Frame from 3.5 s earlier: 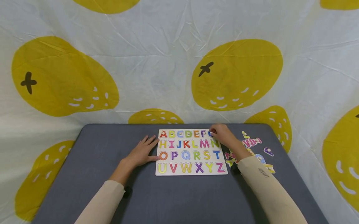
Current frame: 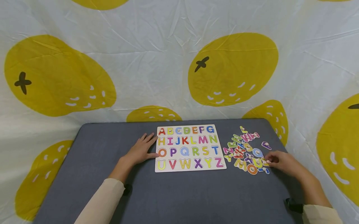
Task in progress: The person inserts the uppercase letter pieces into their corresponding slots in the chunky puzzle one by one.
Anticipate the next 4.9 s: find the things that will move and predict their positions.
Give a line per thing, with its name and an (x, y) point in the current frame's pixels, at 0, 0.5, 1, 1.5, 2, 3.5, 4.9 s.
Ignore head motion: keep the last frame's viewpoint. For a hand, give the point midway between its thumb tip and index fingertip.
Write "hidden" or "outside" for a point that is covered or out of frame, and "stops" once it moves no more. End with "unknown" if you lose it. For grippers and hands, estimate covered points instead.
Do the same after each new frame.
yellow letter H piece: (266, 162) (265, 158) (249, 149) (221, 144) (191, 141) (161, 141) (161, 142)
right hand: (270, 164) (270, 161) (253, 151) (224, 144) (192, 141) (166, 141) (175, 137)

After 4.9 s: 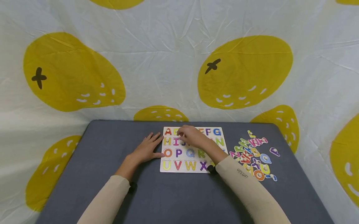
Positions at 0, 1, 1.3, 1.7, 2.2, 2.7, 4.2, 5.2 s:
pink letter I piece: (263, 141) (263, 141) (262, 141) (262, 141) (262, 141) (253, 136) (177, 142) (176, 141)
right hand: (181, 138) (241, 142) (261, 138) (268, 139) (268, 141) (257, 136) (180, 140) (183, 142)

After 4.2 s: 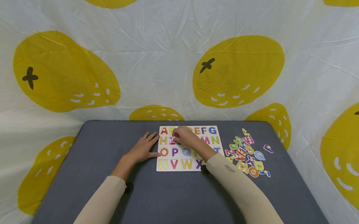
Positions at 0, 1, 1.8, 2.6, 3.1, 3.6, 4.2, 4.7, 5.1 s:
blue letter J piece: (266, 174) (266, 174) (266, 174) (266, 174) (266, 174) (264, 171) (260, 165) (238, 157) (216, 150)
right hand: (176, 139) (179, 141) (219, 141) (252, 144) (265, 162) (268, 174) (263, 168) (242, 157) (221, 151)

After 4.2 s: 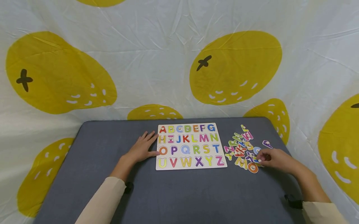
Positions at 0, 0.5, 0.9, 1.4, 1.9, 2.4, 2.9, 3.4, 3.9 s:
blue letter J piece: (259, 161) (237, 153) (215, 147) (190, 140) (179, 141) stops
right hand: (262, 164) (241, 154) (220, 148) (194, 141) (182, 140) (181, 140) (187, 137) (208, 136) (234, 144)

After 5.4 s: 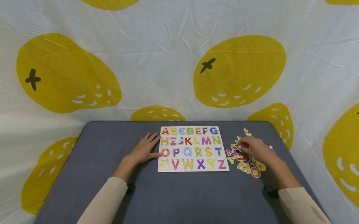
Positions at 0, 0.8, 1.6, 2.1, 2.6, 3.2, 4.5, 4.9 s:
red letter K piece: (239, 147) (206, 142) (188, 141) stops
yellow letter L piece: (247, 133) (247, 133) (247, 133) (247, 133) (247, 133) hidden (247, 132) (238, 133)
right hand: (243, 149) (209, 143) (190, 142) (190, 141) (205, 138) (238, 135) (250, 132) (241, 133)

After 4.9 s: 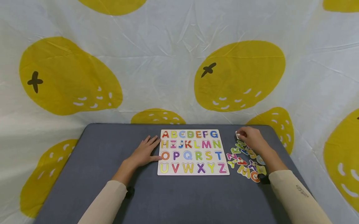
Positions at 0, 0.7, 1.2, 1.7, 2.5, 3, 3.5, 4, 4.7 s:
yellow letter L piece: (238, 136) (208, 140) (197, 144) stops
right hand: (242, 136) (211, 141) (198, 144) (197, 146) (209, 141) (239, 141) (253, 144) stops

